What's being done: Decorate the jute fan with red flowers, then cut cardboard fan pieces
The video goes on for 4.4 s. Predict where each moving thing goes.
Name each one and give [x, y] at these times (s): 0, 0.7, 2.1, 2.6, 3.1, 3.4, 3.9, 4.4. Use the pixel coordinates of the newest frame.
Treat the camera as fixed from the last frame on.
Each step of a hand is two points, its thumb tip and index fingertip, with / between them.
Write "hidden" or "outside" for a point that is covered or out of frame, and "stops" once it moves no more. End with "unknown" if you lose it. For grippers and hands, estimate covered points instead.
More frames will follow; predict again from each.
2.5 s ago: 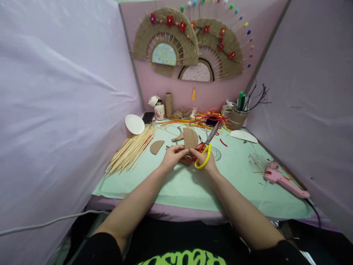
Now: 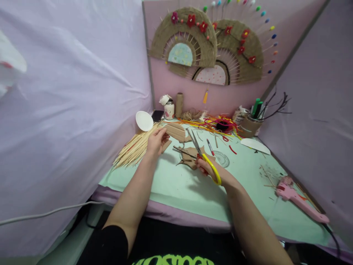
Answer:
ribbed cardboard semicircle: [176, 132] [177, 136] [175, 139] [176, 140] [175, 140] [175, 140] [173, 139] [171, 138]
red and yellow scissors: [202, 155] [192, 162] [190, 164] [189, 164] [188, 162] [187, 162] [187, 167] [187, 166]
left hand: [168, 127]/[166, 129] [169, 130]/[167, 133] [167, 131]/[165, 136] [168, 133]/[165, 136] [168, 133]/[164, 137] [168, 133]/[164, 136] [164, 131]/[161, 136] [162, 130]/[159, 136]
right hand: [196, 159]/[198, 164] [191, 170]/[190, 172] [189, 171]/[188, 173] [189, 170]/[187, 173] [188, 166]/[188, 174] [188, 165]/[188, 175] [189, 173]/[186, 176] [191, 172]/[184, 176]

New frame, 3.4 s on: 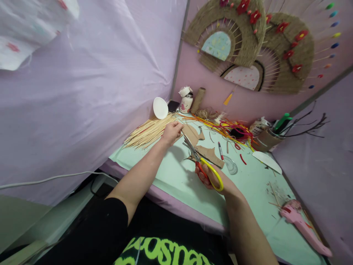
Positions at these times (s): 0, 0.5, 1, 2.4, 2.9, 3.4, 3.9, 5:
right hand: [201, 162]/[197, 172] [201, 170]/[194, 172] [205, 170]/[193, 171] [203, 166]/[196, 173] [203, 165]/[196, 173] [202, 165]/[198, 175] [198, 165]/[199, 175] [197, 165]/[197, 175]

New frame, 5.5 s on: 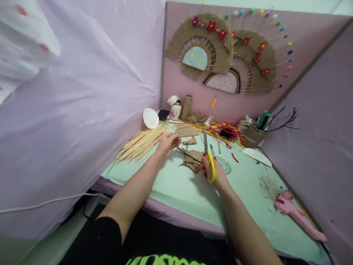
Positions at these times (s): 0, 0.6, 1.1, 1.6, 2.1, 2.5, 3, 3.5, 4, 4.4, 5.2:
ribbed cardboard semicircle: [187, 132] [197, 163] [187, 147] [185, 146] [186, 145] [187, 145] [188, 145] [188, 146] [191, 149] stops
red and yellow scissors: [208, 155] [217, 153] [200, 158] [197, 159] [197, 160] stops
left hand: [180, 134]/[177, 137] [195, 164]/[200, 166] [190, 144]/[188, 140] [189, 143]/[188, 139] [189, 142]/[187, 138] [190, 143]/[188, 136] [192, 143]/[189, 137] [192, 144]/[190, 137] [195, 147]/[192, 140] [195, 147]/[192, 140] [193, 144]/[190, 140]
right hand: [200, 155]/[201, 164] [203, 158]/[209, 158] [196, 164]/[198, 160] [191, 168]/[196, 161] [193, 167]/[195, 166] [192, 169]/[197, 169] [193, 167]/[199, 171] [193, 169]/[197, 167] stops

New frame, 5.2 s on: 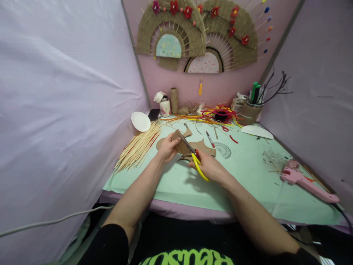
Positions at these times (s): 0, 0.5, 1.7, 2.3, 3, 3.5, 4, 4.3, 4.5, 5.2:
ribbed cardboard semicircle: [181, 144] [183, 145] [180, 143] [185, 145] [190, 144] [190, 150] [182, 132] [157, 127] [160, 128] [156, 128]
red and yellow scissors: [194, 154] [194, 156] [197, 149] [210, 142] [215, 139] [214, 140] [219, 141] [215, 136] [223, 134] [230, 144]
left hand: [182, 138]/[180, 134] [185, 139]/[184, 134] [178, 134]/[175, 134] [185, 139]/[183, 138] [189, 146]/[188, 145] [190, 149]/[188, 149] [176, 134]/[175, 136] [153, 131]/[155, 130] [156, 131]/[156, 130] [153, 130]/[152, 131]
right hand: [189, 163]/[194, 159] [186, 165]/[195, 160] [191, 149]/[192, 160] [193, 148]/[202, 148] [197, 144]/[204, 146] [197, 145]/[205, 146] [201, 141]/[209, 144] [207, 141]/[215, 143] [218, 142]/[222, 140] [202, 152]/[207, 134]

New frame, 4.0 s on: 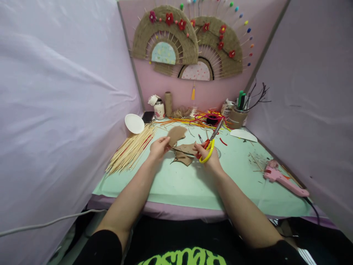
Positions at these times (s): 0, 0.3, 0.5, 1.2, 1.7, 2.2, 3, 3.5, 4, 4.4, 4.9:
ribbed cardboard semicircle: [176, 135] [151, 129] [154, 131] [151, 130] [151, 130] [150, 130] [149, 129] [153, 129] [167, 136] [173, 156] [175, 158]
red and yellow scissors: [210, 143] [207, 139] [214, 137] [221, 147] stops
large cardboard offcuts: [185, 153] [185, 153] [185, 153] [185, 153] [177, 152] [175, 145] [172, 135] [223, 205] hidden hidden hidden
left hand: [170, 136]/[169, 138] [147, 133]/[149, 132] [150, 133]/[151, 132] [147, 133]/[146, 134] [145, 134]/[144, 134] [145, 133]/[144, 134] [144, 133]/[144, 133] [147, 132]/[147, 133] [161, 136]/[160, 137] [170, 151]/[168, 152] [171, 154]/[168, 154]
right hand: [194, 143]/[201, 146] [200, 143]/[207, 145] [209, 144]/[213, 142] [195, 154]/[200, 137] [180, 160]/[177, 151] unknown

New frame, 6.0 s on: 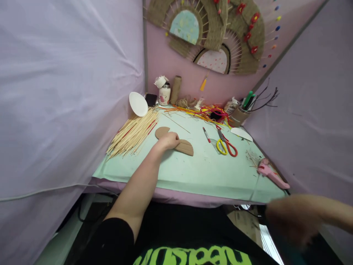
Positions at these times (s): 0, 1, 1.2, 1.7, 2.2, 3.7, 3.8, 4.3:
ribbed cardboard semicircle: [184, 147] [188, 141] [186, 144] [186, 147] [186, 146] [195, 147] stops
plain cardboard semicircle: [162, 132] [162, 132] [162, 132] [165, 131] [185, 124] [195, 137] stops
red and black pen: [207, 135] [207, 135] [207, 135] [207, 135] [207, 135] [206, 132] [204, 131] [226, 124]
left hand: [179, 143]/[178, 142] [175, 124]/[173, 126] [159, 118]/[158, 116] [166, 137]/[161, 126] [179, 131]/[181, 111] [188, 150]/[197, 133] stops
right hand: [300, 241]/[283, 232] [189, 147]/[187, 134] [187, 151]/[185, 139] [187, 148]/[187, 136] [188, 151]/[186, 137] [204, 135]/[205, 132] [206, 134]/[205, 131] [222, 127]/[219, 126]

